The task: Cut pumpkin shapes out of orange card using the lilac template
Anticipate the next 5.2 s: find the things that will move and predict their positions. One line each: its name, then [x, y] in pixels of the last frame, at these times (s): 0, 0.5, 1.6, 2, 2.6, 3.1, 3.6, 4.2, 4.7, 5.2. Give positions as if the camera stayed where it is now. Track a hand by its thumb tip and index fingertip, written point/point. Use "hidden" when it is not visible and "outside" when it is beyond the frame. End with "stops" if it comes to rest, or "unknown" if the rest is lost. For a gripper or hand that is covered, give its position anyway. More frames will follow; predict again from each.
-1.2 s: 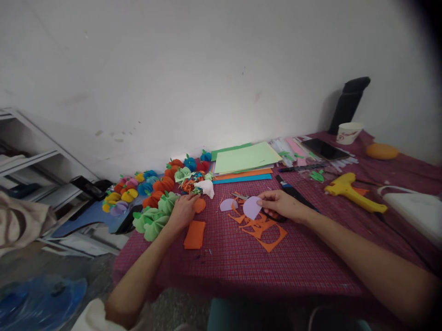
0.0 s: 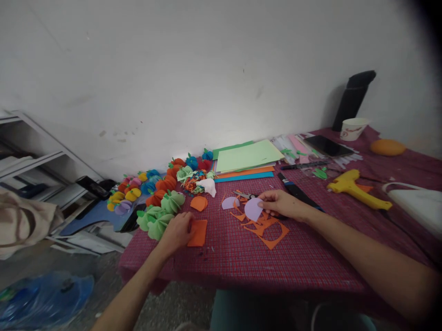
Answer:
lilac paper template: [253, 210] [255, 199] [252, 191] [251, 191] [251, 191] [251, 193] [251, 193] [251, 193] [254, 196] [260, 203]
orange card piece: [198, 233] [202, 206] [252, 188] [251, 190] [251, 191] [251, 191] [251, 191] [251, 192] [254, 195] [261, 201]
left hand: [192, 229]/[195, 224] [195, 206]/[191, 203] [243, 195]/[248, 191] [244, 196]/[248, 192] [244, 195]/[248, 195] [247, 195]/[249, 195] [249, 196]/[250, 196] [250, 197]/[250, 194] [252, 199]/[252, 196] [255, 202]/[257, 198]
right hand: [258, 205]/[257, 207] [262, 198]/[262, 199] [259, 192]/[263, 195] [258, 192]/[264, 196] [259, 193]/[263, 197] [258, 193]/[263, 198] [258, 194]/[262, 196] [261, 189]/[263, 195] [263, 187]/[265, 184] [261, 195]/[261, 199]

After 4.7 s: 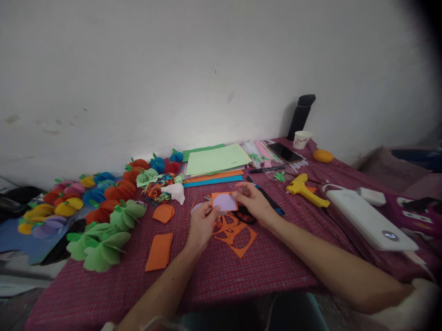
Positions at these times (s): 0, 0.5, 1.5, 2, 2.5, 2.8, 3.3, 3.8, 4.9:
lilac paper template: [224, 202] [230, 210] [221, 204] [220, 202] [220, 202] [220, 202] [222, 203] [222, 204] [228, 210]
orange card piece: [224, 201] [231, 208] [222, 202] [221, 201] [221, 201] [220, 201] [222, 201] [222, 202] [229, 207]
left hand: [222, 207]/[222, 202] [225, 210]/[227, 205] [219, 204]/[223, 215] [219, 204]/[223, 214] [218, 204]/[223, 213] [219, 205]/[223, 214] [220, 206]/[225, 214] [221, 205]/[225, 215] [226, 209]/[229, 218]
right hand: [233, 193]/[235, 189] [231, 202]/[231, 205] [232, 199]/[231, 195] [233, 198]/[232, 197] [232, 198]/[232, 200] [232, 199]/[231, 199] [231, 200]/[231, 203] [231, 200]/[231, 203] [228, 205]/[230, 192]

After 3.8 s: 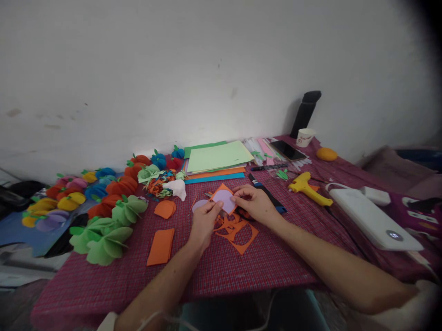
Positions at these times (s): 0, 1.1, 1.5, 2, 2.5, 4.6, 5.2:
lilac paper template: [224, 200] [230, 207] [231, 206] [230, 213] [231, 218] [161, 189] [166, 190]
orange card piece: [224, 199] [231, 204] [233, 205] [231, 210] [232, 216] [159, 188] [164, 189]
black-handled scissors: [236, 210] [236, 210] [236, 210] [236, 210] [236, 210] hidden [191, 213]
left hand: [223, 202]/[227, 211] [228, 206]/[231, 215] [234, 211]/[231, 219] [235, 218]/[236, 215] [234, 222]/[235, 221] [162, 191]/[169, 190] [166, 192]/[172, 189]
right hand: [233, 197]/[233, 201] [230, 202]/[232, 189] [231, 203]/[232, 191] [231, 211]/[230, 197] [231, 219]/[229, 202] unknown

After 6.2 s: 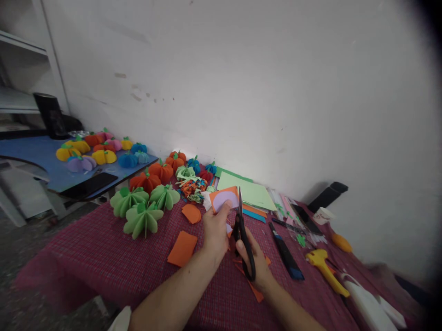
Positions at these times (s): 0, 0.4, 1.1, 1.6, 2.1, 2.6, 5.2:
lilac paper template: [226, 200] [226, 200] [228, 201] [233, 204] [235, 205] [237, 206] [249, 218]
orange card piece: [224, 199] [225, 198] [227, 200] [231, 202] [234, 204] [235, 205] [248, 216]
black-handled scissors: [240, 230] [242, 231] [249, 234] [254, 236] [257, 236] [260, 237] [279, 244]
left hand: [230, 202]/[227, 201] [230, 202]/[228, 201] [232, 204]/[230, 201] [237, 206]/[235, 206] [240, 209]/[239, 208] [241, 209]/[240, 210] [254, 221]/[254, 222]

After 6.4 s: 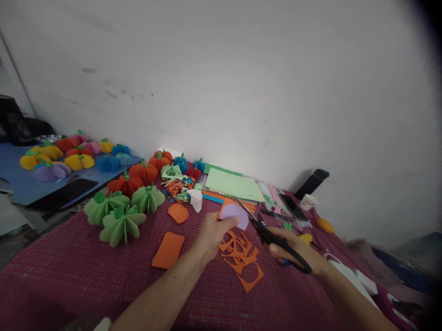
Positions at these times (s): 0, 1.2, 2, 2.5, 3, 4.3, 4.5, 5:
lilac paper template: [235, 215] [239, 220] [240, 222] [241, 223] [242, 225] [246, 234] [248, 237] [246, 232]
orange card piece: [235, 212] [238, 217] [239, 219] [239, 221] [240, 222] [244, 231] [246, 235] [244, 230]
black-handled scissors: [267, 234] [279, 234] [277, 234] [278, 233] [280, 232] [265, 212] [259, 217] [257, 215]
left hand: [240, 218]/[240, 218] [244, 223]/[243, 226] [247, 226]/[247, 227] [247, 227]/[248, 227] [248, 229]/[248, 227] [252, 240]/[252, 239] [251, 243]/[251, 245] [252, 240]/[252, 237]
right hand: [269, 249]/[261, 245] [282, 249]/[265, 237] [281, 248]/[268, 243] [283, 248]/[269, 241] [287, 247]/[267, 238] [256, 231]/[256, 210] [250, 234]/[250, 214] [248, 233]/[250, 215]

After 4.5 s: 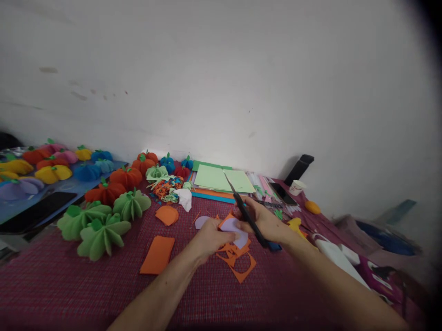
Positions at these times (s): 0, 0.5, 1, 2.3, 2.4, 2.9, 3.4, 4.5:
lilac paper template: [235, 231] [233, 226] [224, 217] [217, 215] [216, 214] [220, 219] stops
orange card piece: [233, 229] [231, 224] [225, 216] [218, 212] [217, 212] [220, 216] stops
black-handled scissors: [244, 210] [242, 208] [242, 203] [260, 245] [260, 247] [248, 235] [243, 232] [244, 232]
left hand: [239, 237]/[239, 238] [239, 233]/[239, 230] [226, 213]/[228, 210] [220, 208]/[219, 206] [220, 208]/[219, 206] [223, 212]/[223, 210] stops
right hand: [236, 228]/[236, 208] [235, 227]/[236, 209] [228, 214]/[236, 201] [262, 265]/[253, 260] [264, 268]/[254, 262] [247, 251]/[234, 241] [240, 247]/[237, 244] [243, 248]/[247, 251]

